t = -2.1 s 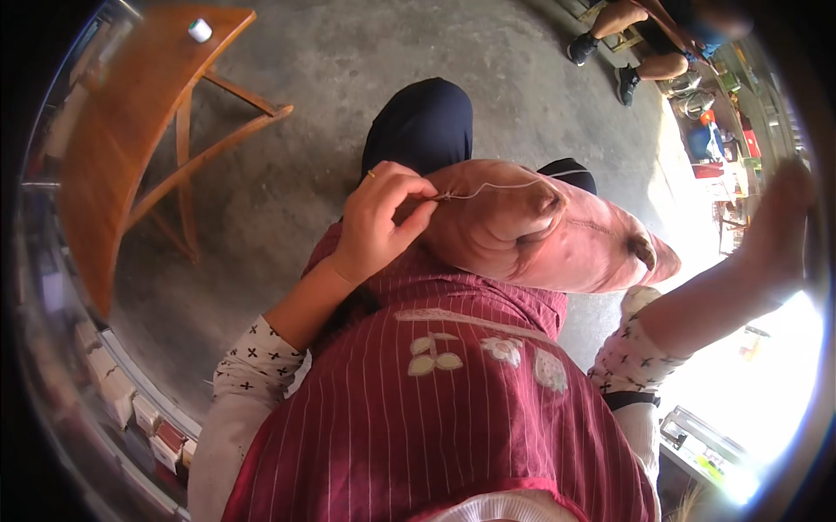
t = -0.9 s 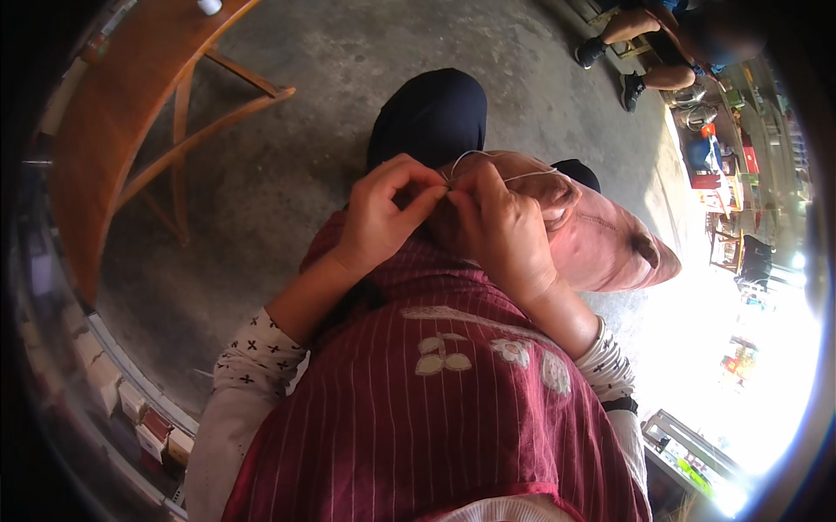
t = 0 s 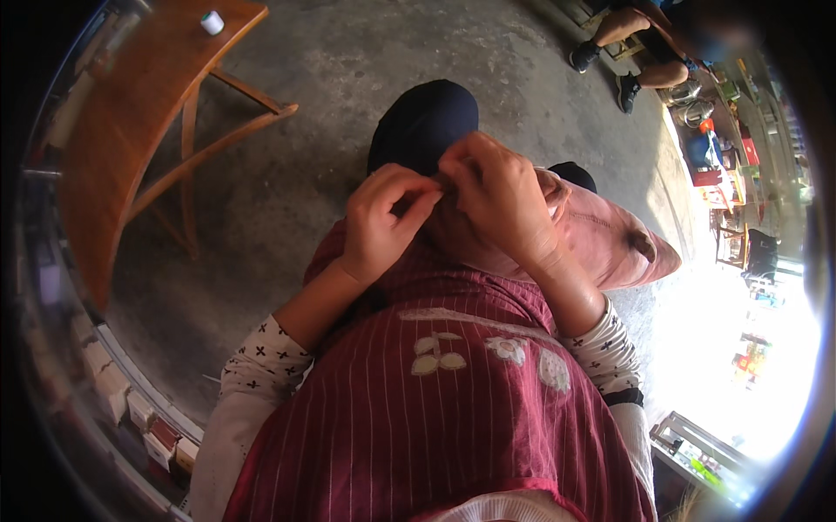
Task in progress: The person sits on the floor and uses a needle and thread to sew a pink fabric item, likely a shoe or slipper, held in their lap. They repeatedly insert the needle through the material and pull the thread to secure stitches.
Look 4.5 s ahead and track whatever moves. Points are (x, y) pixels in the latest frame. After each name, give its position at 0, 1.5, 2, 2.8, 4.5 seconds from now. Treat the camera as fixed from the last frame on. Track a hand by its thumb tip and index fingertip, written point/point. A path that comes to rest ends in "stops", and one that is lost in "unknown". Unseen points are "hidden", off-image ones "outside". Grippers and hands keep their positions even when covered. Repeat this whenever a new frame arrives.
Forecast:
pink stuffed plush toy: (575, 235) (561, 229) (560, 229) (578, 229) (531, 225)
right hand: (451, 164)/(453, 161) (456, 214)/(461, 196) (454, 212)/(459, 195) (440, 184)/(444, 177) (768, 127)/(770, 107)

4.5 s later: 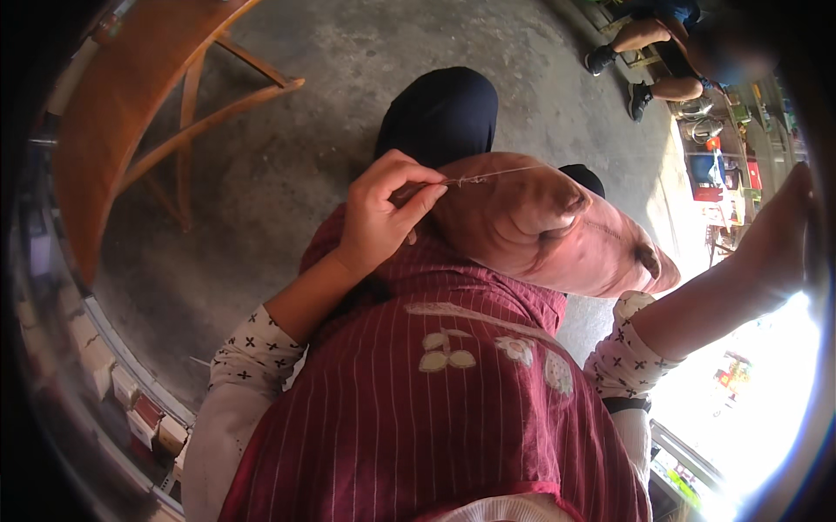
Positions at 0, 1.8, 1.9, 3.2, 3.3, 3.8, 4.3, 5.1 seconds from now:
pink stuffed plush toy: (546, 228) (573, 235) (573, 235) (603, 248) (597, 245) (538, 255) (450, 257) (602, 218)
sewing needle with white thread: hidden (456, 203) (456, 203) (447, 179) hidden hidden hidden hidden
left hand: (440, 189)/(438, 182) (435, 195)/(433, 186) (435, 195)/(433, 186) (435, 193)/(433, 187) (434, 197)/(430, 190) (434, 193)/(433, 188) (227, 178)/(219, 172) (599, 158)/(610, 158)
right hand: (786, 169)/(791, 151) (468, 217)/(475, 229) (469, 216)/(476, 228) (460, 174)/(470, 168) (448, 163)/(454, 160) (451, 171)/(454, 169) (247, 78)/(260, 79) (806, 261)/(801, 249)

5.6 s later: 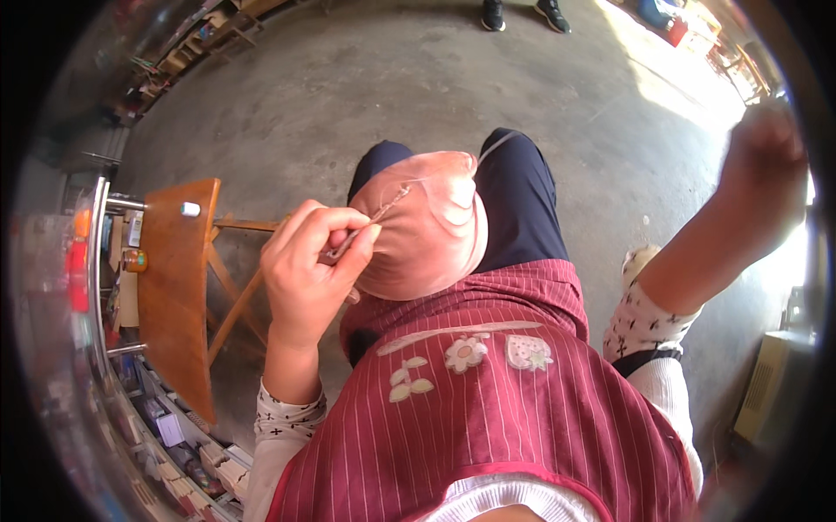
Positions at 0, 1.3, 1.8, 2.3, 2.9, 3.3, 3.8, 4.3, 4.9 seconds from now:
pink stuffed plush toy: (418, 226) (387, 202) (380, 205) (371, 205) (378, 204) (381, 205) (381, 220) (381, 223) (400, 268)
sewing needle with white thread: hidden (363, 228) (363, 230) (362, 232) (371, 241) (373, 238) (382, 239) (383, 228) hidden
left hand: (366, 228)/(358, 226) (340, 231)/(332, 230) (344, 232)/(336, 232) (347, 234)/(341, 233) (348, 238)/(341, 236) (359, 240)/(353, 236) (356, 235)/(349, 232) (366, 233)/(360, 230) (372, 240)/(364, 238)
right hand: (751, 92)/(725, 79) (387, 246)/(389, 230) (386, 246)/(388, 232) (378, 242)/(386, 227) (385, 257)/(389, 241) (388, 251)/(396, 242) (404, 255)/(410, 244) (409, 238)/(408, 230) (357, 211)/(364, 200)

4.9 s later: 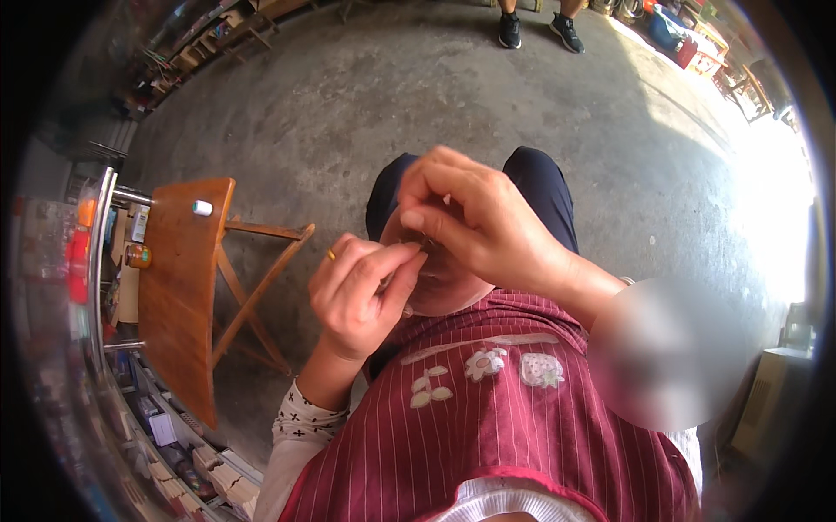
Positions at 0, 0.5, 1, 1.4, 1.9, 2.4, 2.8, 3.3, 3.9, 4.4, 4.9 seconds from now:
pink stuffed plush toy: (444, 278) (444, 244) (440, 224) (429, 239) (425, 239) (419, 236) (419, 218) (442, 250) (427, 245) (425, 230) (420, 217)
sewing needle with white thread: hidden hidden (436, 256) (429, 252) (427, 250) (419, 247) (402, 238) hidden hidden (411, 257) (387, 239)
left hand: (415, 249)/(412, 246) (417, 263)/(402, 237) (412, 259)/(396, 238) (395, 262)/(381, 255) (396, 260)/(386, 251) (394, 258)/(386, 251) (396, 260)/(391, 250) (393, 274)/(377, 261) (378, 263)/(370, 255) (377, 264)/(370, 256) (382, 265)/(377, 254)

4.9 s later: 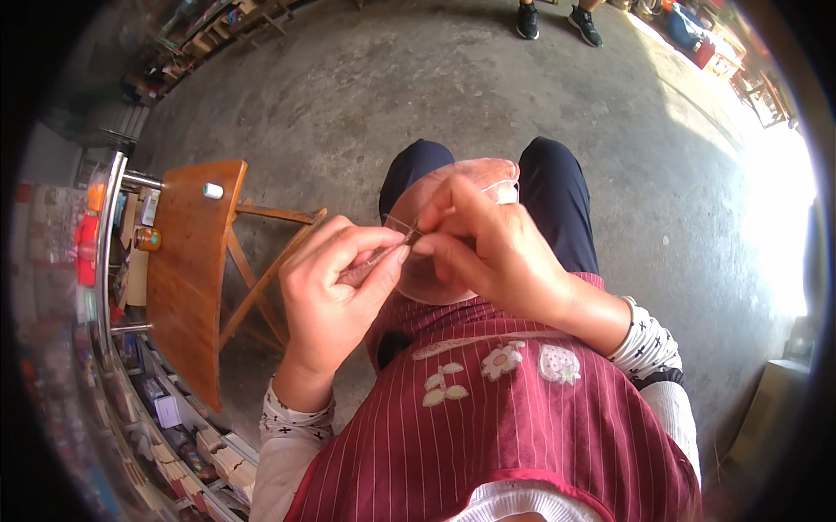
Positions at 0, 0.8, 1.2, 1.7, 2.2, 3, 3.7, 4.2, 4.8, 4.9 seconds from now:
pink stuffed plush toy: (438, 202) (461, 236) (463, 230) (464, 237) (468, 227) (439, 221) (453, 222) (458, 218) (456, 207) (456, 206)
sewing needle with white thread: (402, 224) hidden hidden hidden hidden (543, 171) (492, 209) (433, 252) (433, 236) (433, 236)
left hand: (396, 251)/(392, 239) (392, 260)/(385, 250) (377, 251)/(372, 245) (371, 257)/(365, 250) (366, 241)/(361, 238) (345, 225)/(340, 220) (396, 273)/(382, 242) (398, 273)/(382, 255) (391, 262)/(378, 246) (391, 263)/(377, 246)

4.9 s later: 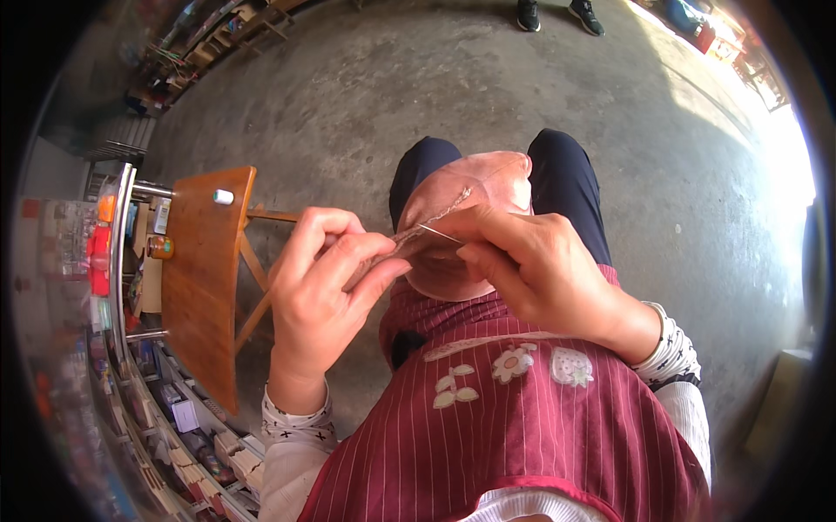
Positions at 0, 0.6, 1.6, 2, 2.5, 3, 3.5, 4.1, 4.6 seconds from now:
pink stuffed plush toy: (460, 202) (450, 201) (437, 221) (439, 222) (437, 217) (438, 218) (464, 289) (460, 235) (445, 203)
sewing needle with white thread: (438, 232) (428, 239) (425, 246) (430, 246) (428, 241) (429, 241) hidden hidden (422, 252)
left hand: (398, 261)/(382, 244) (395, 266)/(375, 256) (375, 263)/(365, 255) (385, 257)/(373, 253) (390, 259)/(382, 257) (393, 261)/(385, 258) (403, 256)/(396, 262) (398, 258)/(388, 257) (381, 256)/(372, 254)
right hand: (469, 251)/(454, 239) (445, 254)/(436, 239) (458, 259)/(458, 248) (461, 261)/(462, 252) (457, 259)/(458, 249) (456, 260)/(457, 251) (417, 234)/(420, 219) unknown

